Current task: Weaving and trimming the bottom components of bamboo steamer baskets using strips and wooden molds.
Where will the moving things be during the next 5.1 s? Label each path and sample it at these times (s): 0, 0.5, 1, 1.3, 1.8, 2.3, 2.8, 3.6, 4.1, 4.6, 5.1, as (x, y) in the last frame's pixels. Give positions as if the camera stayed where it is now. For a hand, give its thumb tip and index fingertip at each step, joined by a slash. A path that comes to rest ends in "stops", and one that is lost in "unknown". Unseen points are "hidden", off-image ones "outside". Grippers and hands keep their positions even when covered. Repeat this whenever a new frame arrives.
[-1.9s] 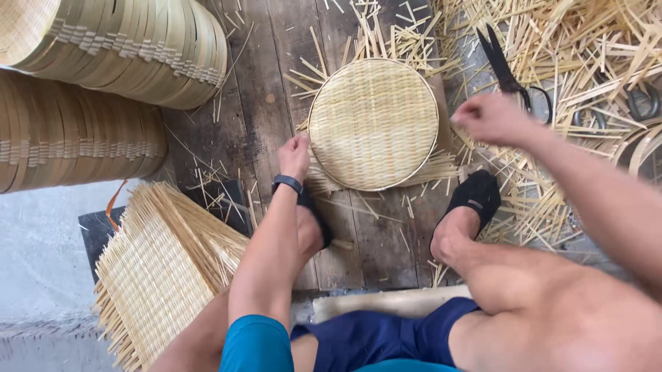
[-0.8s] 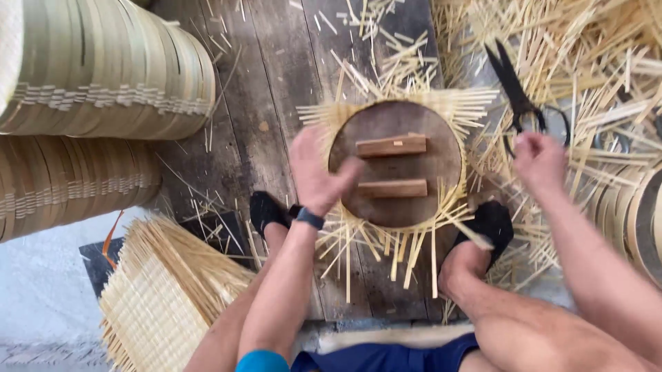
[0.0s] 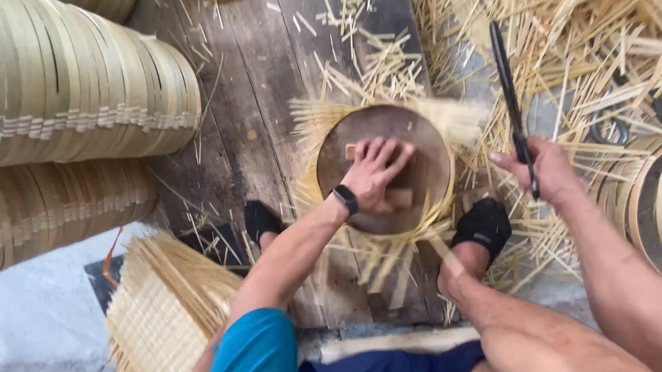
large black scissors: (516, 124) (430, 139) (484, 167) (467, 145) (472, 140) (481, 129) (482, 128) (444, 123) (438, 116) (437, 118) (443, 118)
left hand: (389, 208)/(406, 148) (415, 180)/(366, 140) (411, 177)/(363, 138) (413, 180)/(365, 140) (412, 187)/(372, 140) (408, 203)/(389, 142) (394, 216)/(403, 159) (422, 186)/(366, 139) (412, 206)/(391, 142) (395, 220)/(411, 157) (420, 178)/(361, 143)
right hand: (495, 166)/(517, 166) (425, 162)/(435, 178) (478, 185)/(513, 177) (486, 156)/(506, 155) (485, 148)/(510, 154) (499, 140)/(518, 142) (501, 137)/(519, 138) (456, 142)/(486, 114) (469, 135)/(486, 114) (468, 127)/(487, 122) (471, 139)/(484, 102)

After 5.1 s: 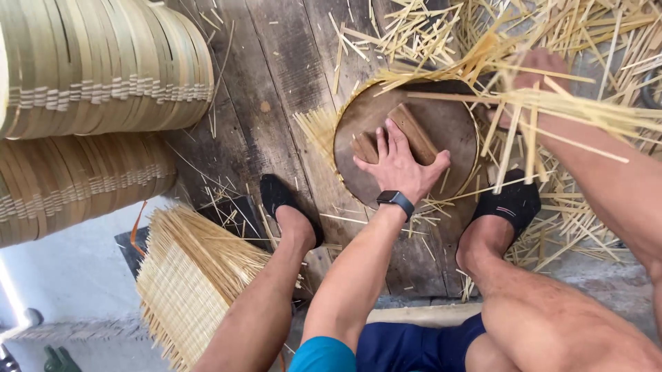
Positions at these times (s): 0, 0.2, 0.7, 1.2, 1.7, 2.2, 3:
large black scissors: (476, 91) (486, 87) (488, 87) (480, 90) (469, 87) (468, 85) (498, 96)
left hand: (447, 157)/(385, 119) (442, 166)/(388, 118) (431, 183)/(404, 119) (418, 195)/(417, 127) (404, 185)/(423, 136) (405, 185)/(426, 151) (389, 192)/(415, 188)
right hand: (506, 114)/(524, 71) (494, 103)/(509, 67) (533, 92)/(558, 83) (511, 99)/(519, 97) (505, 106)/(524, 93) (492, 103)/(515, 84) (520, 118)/(545, 85)

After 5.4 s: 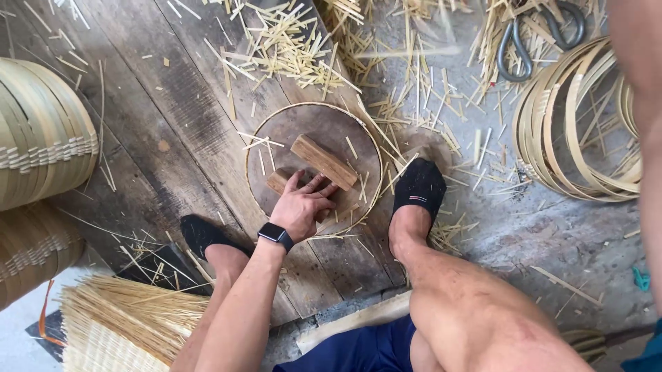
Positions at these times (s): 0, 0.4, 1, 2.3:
round woven bamboo base on wooden mold: (313, 168) (313, 176) (336, 178) (333, 173)
large black scissors: hidden outside (458, 80) (458, 80)
left hand: (320, 212)/(331, 208) (320, 218)/(332, 210) (321, 106)/(314, 108) (269, 171)/(267, 171)

